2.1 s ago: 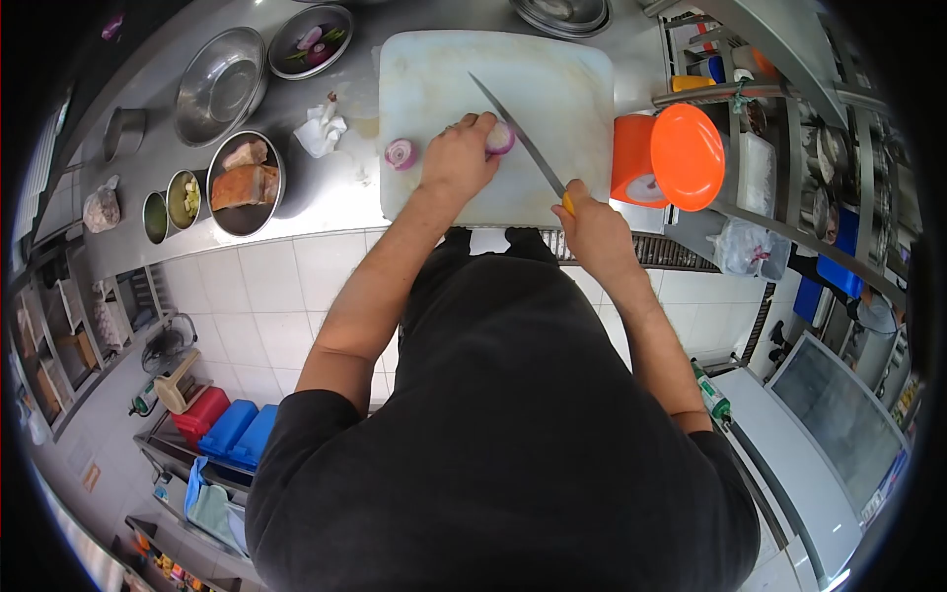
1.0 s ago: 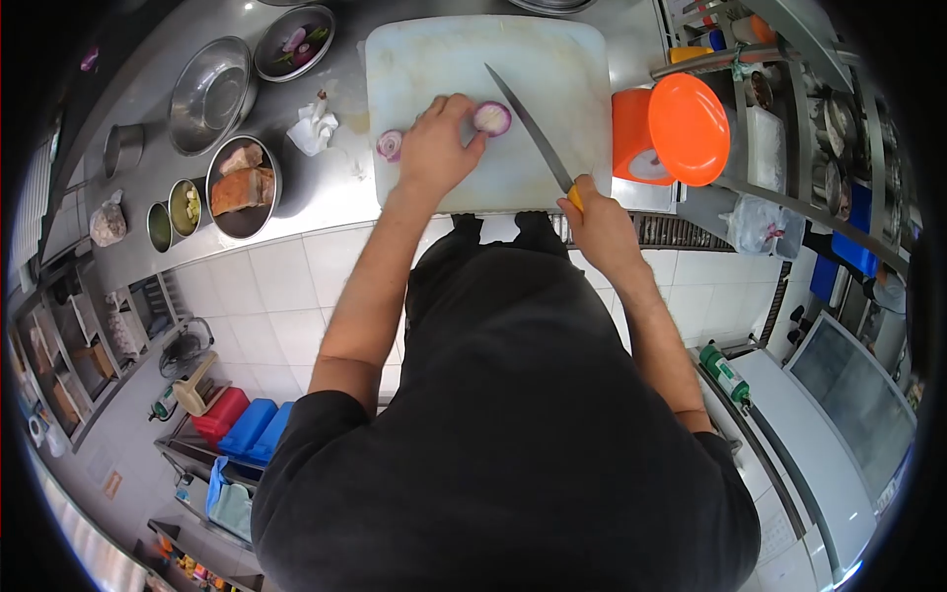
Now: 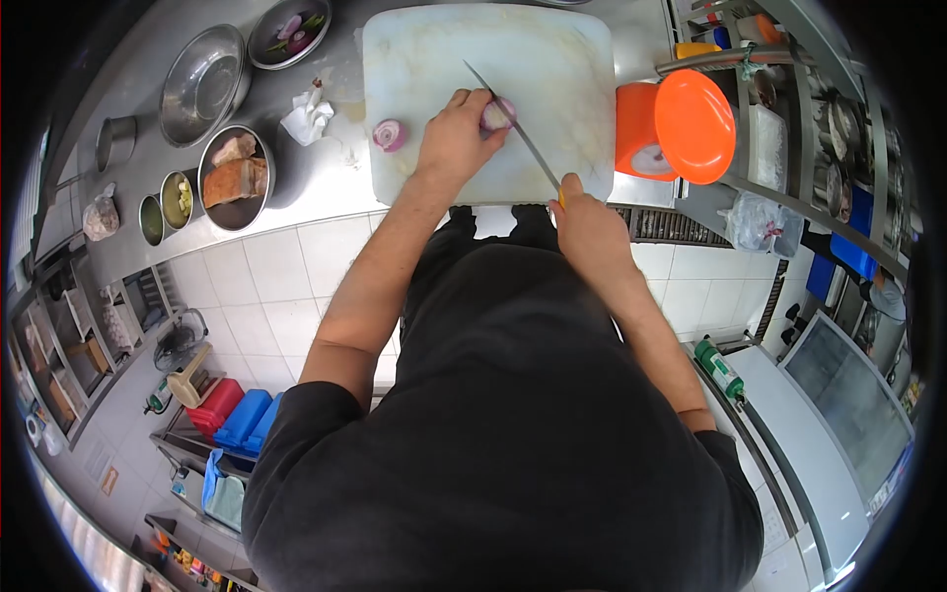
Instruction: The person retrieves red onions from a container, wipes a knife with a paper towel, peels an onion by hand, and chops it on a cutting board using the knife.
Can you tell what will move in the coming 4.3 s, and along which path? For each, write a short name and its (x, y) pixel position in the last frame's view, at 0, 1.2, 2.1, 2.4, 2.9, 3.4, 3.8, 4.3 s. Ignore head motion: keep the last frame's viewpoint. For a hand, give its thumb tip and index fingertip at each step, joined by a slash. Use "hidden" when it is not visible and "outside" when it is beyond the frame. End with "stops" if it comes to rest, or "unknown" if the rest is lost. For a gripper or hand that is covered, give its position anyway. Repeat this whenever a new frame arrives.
yellow-handled knife: (528, 142) (520, 124) (527, 121) (545, 118) (549, 151) (530, 131) (544, 150) (533, 135)
right hand: (554, 206)/(571, 197) (544, 178)/(562, 172) (549, 178)/(566, 171) (566, 180)/(583, 174) (566, 210)/(585, 203) (542, 179)/(560, 175) (564, 211)/(581, 205) (554, 197)/(572, 192)

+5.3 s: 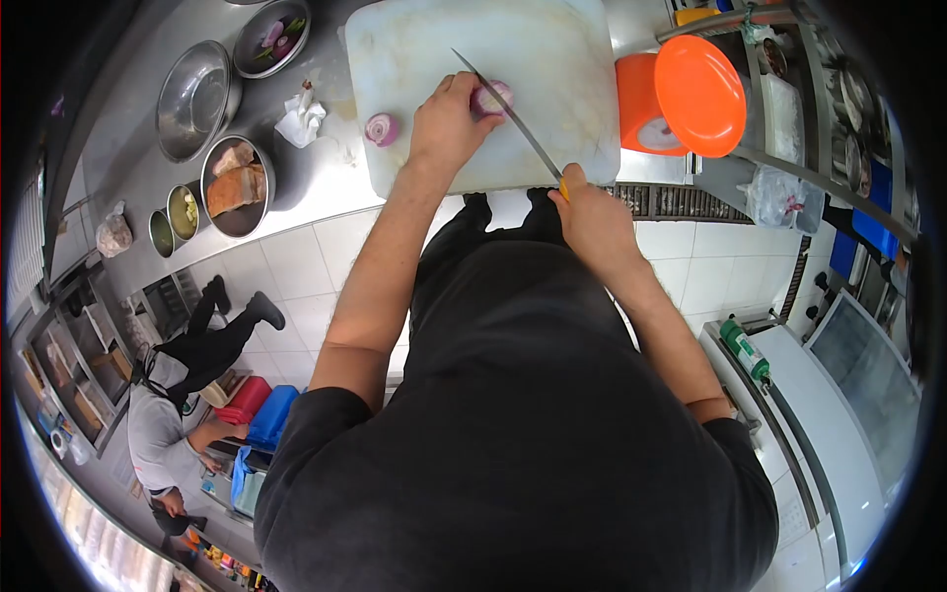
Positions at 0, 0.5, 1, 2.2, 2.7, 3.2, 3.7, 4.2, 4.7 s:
yellow-handled knife: (524, 130) (503, 110) (550, 127) (545, 147) (528, 118) (521, 127) (531, 139) (507, 114) (504, 112)
right hand: (556, 197)/(574, 188) (534, 168)/(549, 161) (572, 194)/(591, 188) (565, 209)/(586, 203) (547, 182)/(568, 176) (542, 188)/(559, 180) (558, 208)/(576, 199) (530, 172)/(547, 165) (527, 168)/(542, 160)

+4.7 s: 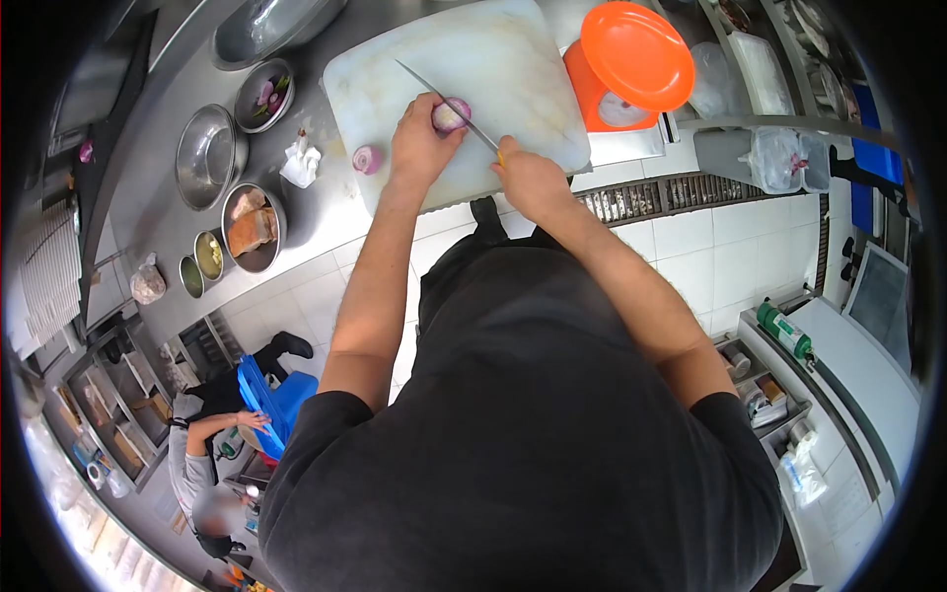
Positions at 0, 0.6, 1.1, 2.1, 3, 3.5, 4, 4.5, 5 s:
yellow-handled knife: (465, 121) (496, 143) (497, 140) (461, 121) (461, 112) (474, 133) (459, 123) stops
large red onion piece: (451, 115) (450, 113) (447, 114) (438, 110) (440, 111) (438, 115) (439, 117) (430, 107) (422, 107)
left hand: (463, 130)/(442, 104) (457, 126)/(439, 95) (457, 127)/(439, 105) (450, 124)/(428, 105) (452, 124)/(432, 105) (452, 127)/(429, 111) (447, 134)/(422, 118) (421, 119)/(419, 111) (415, 119)/(415, 110)
right hand: (496, 168)/(510, 158) (530, 198)/(543, 186) (539, 199)/(554, 189) (502, 171)/(517, 163) (506, 161)/(520, 151) (517, 186)/(535, 176) (506, 169)/(518, 161) stops

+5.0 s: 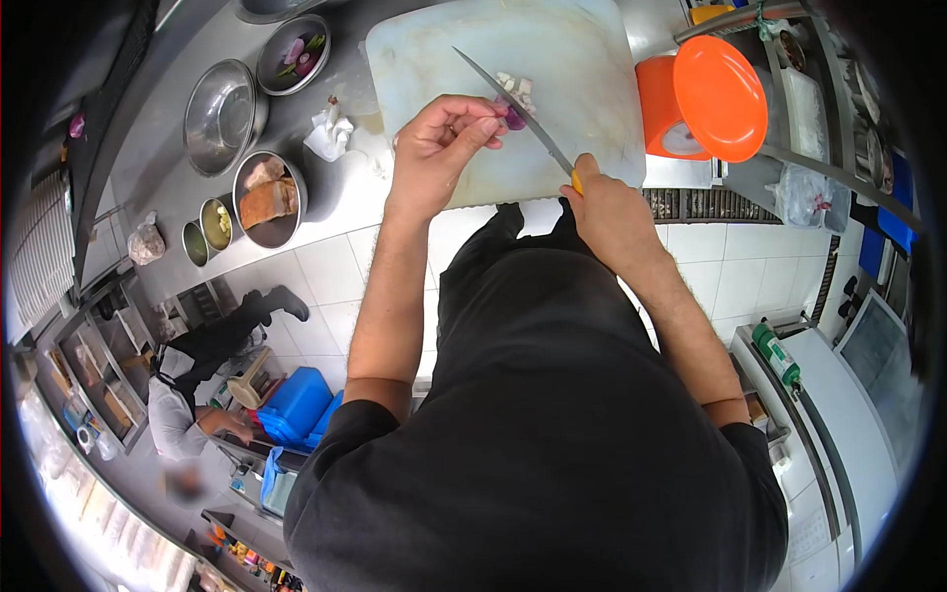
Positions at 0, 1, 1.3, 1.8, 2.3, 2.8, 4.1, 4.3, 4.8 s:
yellow-handled knife: (534, 126) (528, 123) (524, 123) (504, 105) (499, 97) (539, 94) (596, 123) (606, 128) (597, 140)
large red onion piece: (507, 117) (504, 112) (499, 113) (505, 118) (495, 124) (461, 127) stops
small steel bowl: hidden hidden hidden hidden hidden outside outside outside (390, 34)
left hand: (490, 123)/(490, 112) (515, 128)/(497, 99) (511, 126)/(493, 99) (511, 128)/(492, 103) (514, 136)/(488, 108) (502, 92)/(478, 53) outside (447, 35)/(440, 21) (509, 128)/(500, 95)
right hand: (570, 192)/(588, 179) (567, 191)/(584, 183) (562, 181)/(577, 177) (540, 162)/(555, 158) (528, 142)/(543, 128) (569, 160)/(589, 148) (623, 184)/(636, 184) (634, 190)/(644, 194) (615, 198)/(618, 212)

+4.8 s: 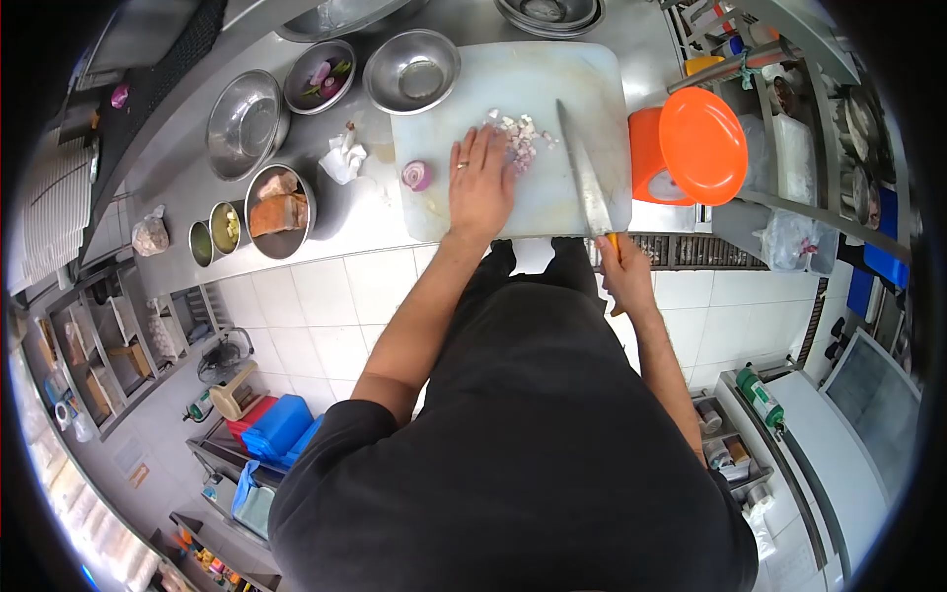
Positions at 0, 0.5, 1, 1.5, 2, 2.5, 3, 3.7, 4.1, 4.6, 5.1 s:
yellow-handled knife: (587, 185) (551, 190) (524, 185) (483, 134) (527, 194) (566, 183) (565, 180) (541, 163) (535, 152) (524, 140) (515, 127)
large red onion piece: (465, 165) (465, 165) (465, 165) (465, 165) (465, 170) (515, 154) (504, 142) (514, 155) (514, 154) (523, 153) (532, 149)
left hand: (508, 169)/(503, 138) (552, 130)/(509, 94) (510, 129)/(522, 116) (405, 47)/(408, 41) (459, 178)/(448, 149) (517, 175)/(512, 143) (508, 143)/(500, 125) (513, 166)/(521, 141) (512, 165)/(518, 139) (510, 164)/(513, 138) (506, 164)/(508, 137)
right hand: (600, 239)/(603, 253) (558, 233)/(571, 249) (526, 229)/(540, 242) (501, 184)/(524, 198) (553, 240)/(575, 242) (583, 233)/(601, 239) (584, 232)/(603, 232) (551, 211)/(571, 212) (548, 203)/(569, 202) (537, 188)/(558, 187) (529, 177)/(553, 172)

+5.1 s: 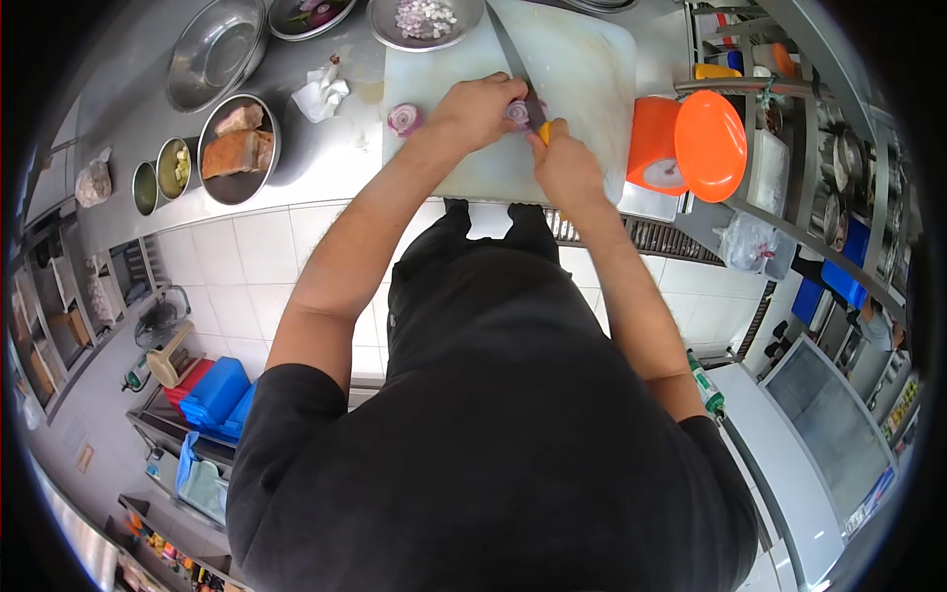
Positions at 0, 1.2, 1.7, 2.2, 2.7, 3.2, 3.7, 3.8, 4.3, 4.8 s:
yellow-handled knife: (527, 86) (510, 96) (507, 99) (504, 96) (583, 127) (590, 136) (562, 125) (555, 125) (540, 98) (533, 85)
large red onion piece: (519, 114) (515, 111) (514, 112) (523, 109) (530, 118) (543, 82) (538, 98) (537, 98) (521, 96) (516, 94)
left hand: (509, 122)/(518, 95) (498, 123)/(502, 102) (495, 119)/(496, 105) (494, 123)/(496, 109) (511, 127)/(560, 106) (550, 116)/(554, 91) (524, 99)/(525, 71) (521, 98)/(522, 74) (514, 93)/(519, 82) (513, 91)/(516, 82)
right hand: (533, 140)/(556, 139) (514, 149)/(537, 147) (512, 150)/(536, 148) (505, 143)/(530, 140) (580, 185)/(600, 190) (588, 192)/(600, 196) (573, 189)/(585, 187) (562, 191)/(574, 189) (540, 155)/(563, 159) (531, 137)/(553, 144)

